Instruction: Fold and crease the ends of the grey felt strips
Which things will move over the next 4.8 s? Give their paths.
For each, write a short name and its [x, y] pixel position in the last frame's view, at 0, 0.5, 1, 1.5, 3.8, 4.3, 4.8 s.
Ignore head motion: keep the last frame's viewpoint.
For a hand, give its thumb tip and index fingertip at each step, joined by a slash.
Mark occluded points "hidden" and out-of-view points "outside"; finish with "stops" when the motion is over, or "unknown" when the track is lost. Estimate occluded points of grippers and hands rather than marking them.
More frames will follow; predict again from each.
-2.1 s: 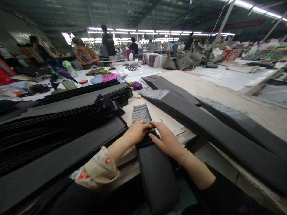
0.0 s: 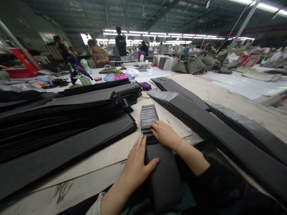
bundle of grey felt strips with folded ends: [162, 169] [162, 165] [162, 168] [161, 165] [272, 123] stops
left hand: [156, 159]/[146, 137] [156, 160]/[146, 137] [156, 160]/[150, 141] [155, 159]/[150, 142] [152, 159]/[153, 153] [150, 161]/[154, 154] [155, 135]/[162, 123]
right hand: [152, 129]/[152, 131] [149, 119]/[149, 125] [141, 127]/[145, 131] [163, 138]/[155, 135] unknown

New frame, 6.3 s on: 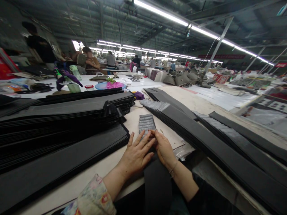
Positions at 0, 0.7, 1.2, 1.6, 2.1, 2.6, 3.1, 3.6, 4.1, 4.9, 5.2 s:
right hand: [156, 131]/[150, 132] [152, 136]/[151, 138] [153, 133]/[150, 136] [153, 133]/[152, 139] [154, 134]/[152, 136] [154, 133]/[152, 138] [145, 139]/[146, 145] [146, 137]/[146, 145] [145, 139]/[145, 144] [150, 138]/[146, 131] [150, 138]/[145, 136]

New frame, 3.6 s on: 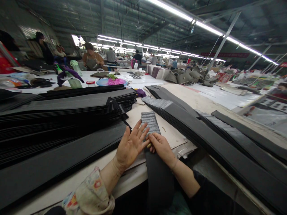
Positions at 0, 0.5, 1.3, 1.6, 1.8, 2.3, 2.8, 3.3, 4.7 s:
left hand: [128, 126]/[141, 120] [127, 125]/[140, 120] [133, 127]/[149, 132] [138, 129]/[153, 136] [142, 131]/[155, 137] [140, 130]/[153, 134] [139, 129]/[153, 134] [140, 129]/[152, 134] [142, 133]/[149, 133]
right hand: [149, 134]/[149, 142] [149, 136]/[148, 141] [153, 135]/[149, 128] [154, 135]/[148, 133] [154, 133]/[150, 135] [153, 134]/[147, 132] [154, 133]/[147, 131] [153, 136]/[147, 131] [150, 135]/[150, 136]

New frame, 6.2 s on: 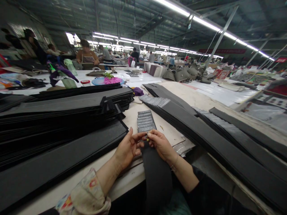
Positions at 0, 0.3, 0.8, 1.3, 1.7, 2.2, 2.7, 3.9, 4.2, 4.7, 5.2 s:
stack of grey felt strips with glued ends: [153, 159] [153, 159] [153, 159] [153, 159] [153, 159] [153, 159] [153, 159] [153, 159] [153, 159] [157, 166] [158, 171]
left hand: [133, 128]/[146, 134] [132, 128]/[143, 131] [141, 136]/[142, 140] [141, 135]/[137, 147] [172, 197]/[173, 206] unknown
right hand: [148, 135]/[149, 137] [148, 135]/[148, 137] [142, 142]/[139, 140] [144, 141]/[138, 139] [143, 142]/[137, 141] [143, 141]/[137, 141] [145, 140]/[139, 140] [153, 166]/[145, 155] [153, 165]/[146, 158] [153, 165]/[146, 157] [154, 165]/[148, 160]

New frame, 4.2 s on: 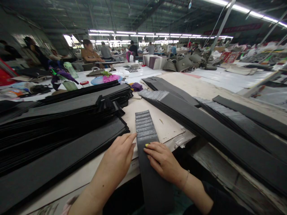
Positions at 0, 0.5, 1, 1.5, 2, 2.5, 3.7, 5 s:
stack of grey felt strips with glued ends: [150, 158] [152, 158] [154, 162] [155, 162] [155, 160] [153, 159] [150, 160] [154, 160]
left hand: [134, 143]/[138, 135] [145, 140]/[148, 140] [149, 140]/[154, 136] [151, 141]/[157, 140] [151, 144]/[156, 142] [143, 147]/[144, 141] [136, 136]/[139, 134] [150, 135]/[154, 135]
right hand: [150, 157]/[144, 151] [150, 157]/[144, 150] [151, 157]/[145, 152] [151, 157]/[149, 153] [158, 143]/[155, 130] [151, 145]/[147, 138] [150, 148]/[151, 146] [151, 147]/[150, 144]

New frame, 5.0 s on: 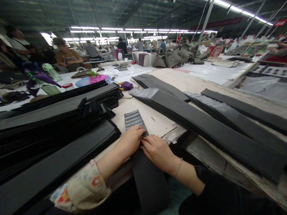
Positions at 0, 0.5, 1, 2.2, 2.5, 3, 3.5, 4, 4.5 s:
left hand: [141, 136]/[146, 135] [139, 139]/[145, 138] [133, 145]/[133, 137] [128, 133]/[130, 135] [133, 133]/[131, 131] [138, 132]/[143, 127] [138, 135]/[144, 133] [139, 136]/[143, 134] [131, 139]/[135, 133]
right hand: [143, 147]/[141, 145] [144, 139]/[143, 140] [142, 141]/[134, 135] [139, 144]/[139, 142] [139, 143]/[139, 141] [140, 143]/[138, 140] [141, 141]/[139, 140] [142, 136]/[141, 127] [137, 139]/[137, 132]

